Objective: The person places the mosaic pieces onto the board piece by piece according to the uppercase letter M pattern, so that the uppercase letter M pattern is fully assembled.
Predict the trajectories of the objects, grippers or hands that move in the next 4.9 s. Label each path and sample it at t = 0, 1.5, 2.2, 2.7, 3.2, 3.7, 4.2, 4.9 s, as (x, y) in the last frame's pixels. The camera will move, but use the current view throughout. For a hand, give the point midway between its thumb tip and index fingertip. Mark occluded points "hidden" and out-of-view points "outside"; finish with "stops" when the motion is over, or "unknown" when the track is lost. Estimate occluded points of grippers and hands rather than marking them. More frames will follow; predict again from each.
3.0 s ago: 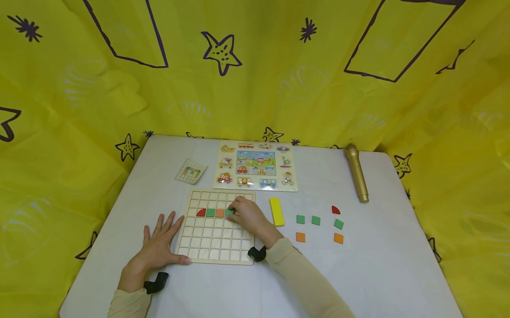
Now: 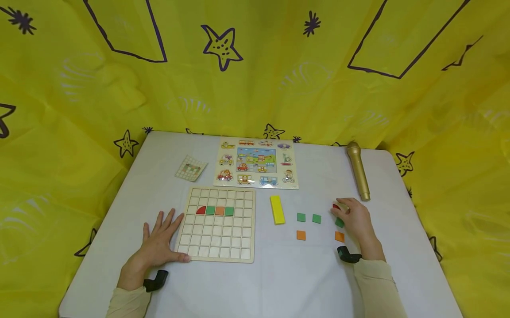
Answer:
red quarter-circle tile: (336, 207) (330, 201) (301, 193) (278, 191) (254, 198) (242, 206) (240, 208) (239, 210)
right hand: (339, 206) (332, 202) (302, 195) (278, 194) (255, 201) (243, 210) (240, 211) (239, 212)

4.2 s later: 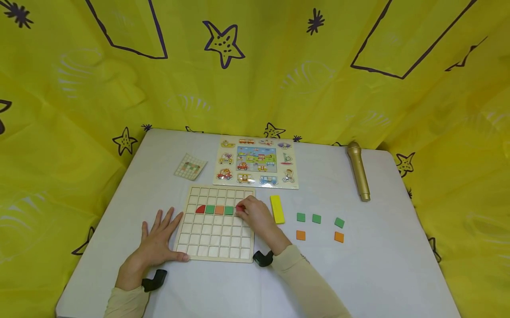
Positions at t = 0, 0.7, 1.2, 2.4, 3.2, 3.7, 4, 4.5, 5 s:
green square tile: (300, 217) (300, 217) (300, 217) (300, 217) (302, 217) (301, 217) (302, 216) (293, 206) (263, 206)
right hand: (240, 211) (239, 212) (239, 211) (303, 207) (306, 217) (304, 219) (305, 218) (295, 208) (266, 208)

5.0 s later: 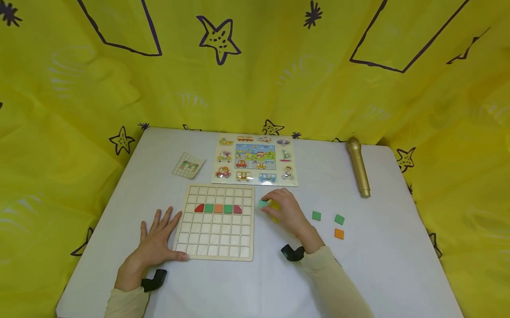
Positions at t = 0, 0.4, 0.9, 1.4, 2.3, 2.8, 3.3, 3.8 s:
green square tile: (262, 204) (250, 205) (229, 211) (212, 215) (197, 216) stops
right hand: (265, 206) (252, 206) (230, 214) (213, 217) (198, 218) stops

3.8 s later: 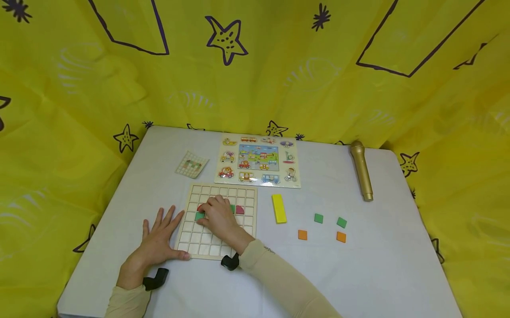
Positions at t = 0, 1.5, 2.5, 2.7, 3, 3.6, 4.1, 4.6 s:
green square tile: (319, 218) hidden (319, 217) (319, 217) (319, 216) (315, 214) (313, 214) (309, 210)
right hand: (202, 218) (291, 197) (321, 216) (322, 219) (321, 220) (319, 216) (316, 216) (310, 212)

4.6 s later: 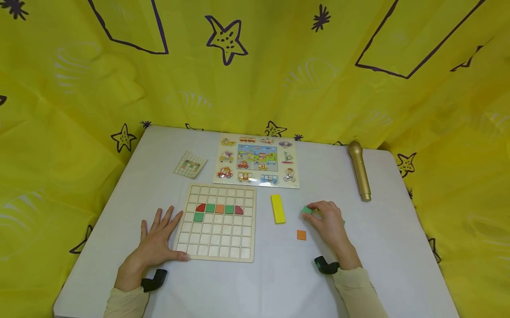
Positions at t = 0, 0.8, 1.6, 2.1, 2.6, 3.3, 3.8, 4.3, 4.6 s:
green square tile: (308, 210) (265, 198) (230, 206) (222, 212) (219, 216) stops
right hand: (309, 212) (266, 200) (230, 209) (221, 214) (220, 219) (219, 221) (218, 221) (241, 208) (270, 205)

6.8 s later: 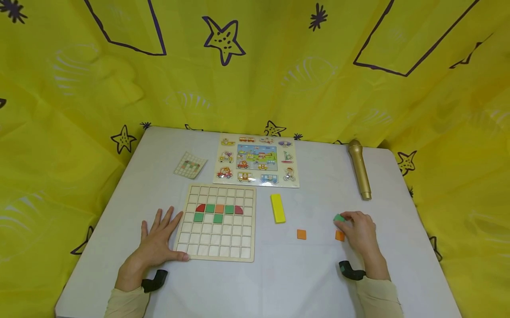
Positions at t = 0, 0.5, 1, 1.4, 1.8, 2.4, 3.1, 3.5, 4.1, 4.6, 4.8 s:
green square tile: (339, 218) (308, 204) (290, 200) (274, 197) (259, 201) (240, 216) stops
right hand: (343, 220) (312, 206) unknown

